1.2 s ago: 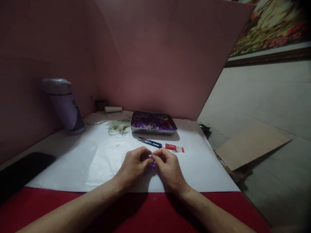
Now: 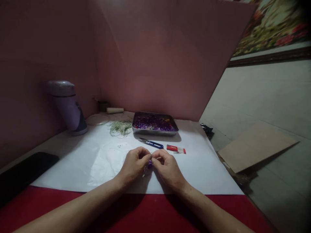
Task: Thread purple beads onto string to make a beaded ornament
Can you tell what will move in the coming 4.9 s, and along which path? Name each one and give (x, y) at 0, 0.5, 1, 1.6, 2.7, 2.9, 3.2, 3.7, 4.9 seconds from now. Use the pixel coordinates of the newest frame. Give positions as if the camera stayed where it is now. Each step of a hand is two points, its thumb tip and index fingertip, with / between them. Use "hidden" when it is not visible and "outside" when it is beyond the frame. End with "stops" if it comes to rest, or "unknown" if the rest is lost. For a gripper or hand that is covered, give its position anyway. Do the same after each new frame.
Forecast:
left hand: (151, 156)/(151, 159) (150, 158)/(153, 159) (149, 156)/(155, 152) (146, 157)/(148, 159) (147, 161)/(151, 163) (147, 160)/(151, 162) (153, 161)/(156, 159) (156, 159)/(154, 159) (152, 157)/(150, 152)

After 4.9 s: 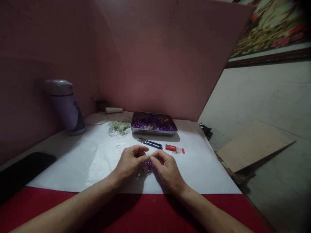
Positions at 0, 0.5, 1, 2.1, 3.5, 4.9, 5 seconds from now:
left hand: (151, 157)/(149, 152) (152, 157)/(150, 158) (152, 157)/(149, 157) (151, 156)/(147, 150) (153, 158)/(150, 152) (149, 156)/(144, 150) (149, 156)/(144, 149)
right hand: (152, 157)/(151, 163) (152, 155)/(152, 160) (156, 152)/(156, 157) (150, 158)/(148, 162) (152, 157)/(152, 162) (151, 157)/(149, 158) (154, 157)/(150, 157)

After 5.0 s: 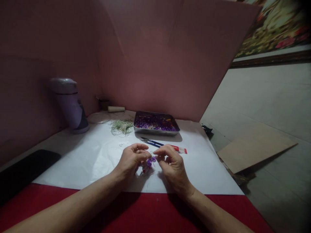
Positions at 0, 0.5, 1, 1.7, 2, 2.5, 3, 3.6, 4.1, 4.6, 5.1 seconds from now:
purple beaded ornament with string: (148, 164) (147, 166) (150, 165) (151, 165) (150, 165) (152, 166) (153, 165) (151, 164) (154, 164) (154, 164) (148, 167)
left hand: (153, 156)/(148, 149) (153, 157)/(148, 149) (152, 157)/(151, 151) (149, 158)/(154, 153) (150, 159)/(155, 154) (154, 155)/(157, 155) (154, 155)/(155, 158) (152, 152)/(150, 156) (155, 158)/(154, 158) (154, 157)/(155, 160) (153, 155)/(152, 156)
right hand: (158, 157)/(154, 157) (154, 157)/(154, 163) (155, 159)/(158, 166) (156, 159)/(159, 164) (155, 157)/(157, 162) (155, 156)/(156, 162) (155, 157)/(156, 163) (155, 155)/(157, 160) (155, 154)/(158, 158) (157, 151)/(157, 155) (156, 156)/(156, 161)

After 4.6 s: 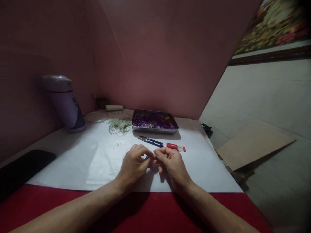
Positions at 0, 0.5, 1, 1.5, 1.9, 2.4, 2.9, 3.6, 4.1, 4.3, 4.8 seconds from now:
purple beaded ornament with string: (152, 162) (146, 166) (145, 164) (145, 166) (145, 166) (146, 167) (147, 165) (147, 165) (148, 166) (149, 164) (150, 163)
left hand: (151, 156)/(152, 159) (151, 153)/(150, 155) (151, 150)/(149, 153) (154, 153)/(150, 156) (153, 155)/(150, 157) (151, 156)/(151, 157) (151, 156)/(152, 159) (153, 155)/(151, 156) (151, 151)/(150, 156) (149, 150)/(148, 156) (147, 154)/(152, 149)
right hand: (155, 150)/(155, 153) (153, 155)/(154, 160) (155, 155)/(155, 153) (153, 153)/(153, 155) (152, 153)/(154, 159) (151, 155)/(156, 164) (151, 156)/(157, 163) (152, 153)/(154, 159) (151, 155)/(154, 160) (153, 152)/(156, 158) (153, 152)/(154, 158)

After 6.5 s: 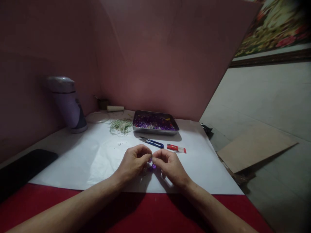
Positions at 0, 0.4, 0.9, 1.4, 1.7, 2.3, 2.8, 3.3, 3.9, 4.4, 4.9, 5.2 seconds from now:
right hand: (153, 160)/(153, 160) (154, 159)/(154, 161) (154, 158)/(154, 160) (153, 159)/(155, 161) (154, 158)/(155, 161) (155, 158)/(155, 161) (154, 159)/(154, 160) (154, 157)/(154, 160) (155, 154)/(155, 158) (155, 152)/(156, 157) (154, 155)/(154, 159) (152, 158)/(154, 159)

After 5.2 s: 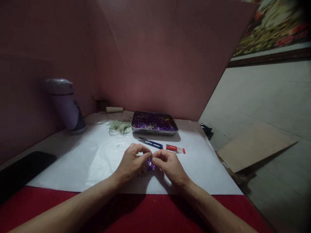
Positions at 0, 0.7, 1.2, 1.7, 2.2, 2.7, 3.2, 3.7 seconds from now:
left hand: (149, 153)/(151, 157) (151, 156)/(150, 158) (150, 157)/(150, 160) (151, 158)/(152, 160) (153, 159)/(153, 158) (151, 157)/(152, 158) (151, 155)/(151, 159) (149, 157)/(149, 160)

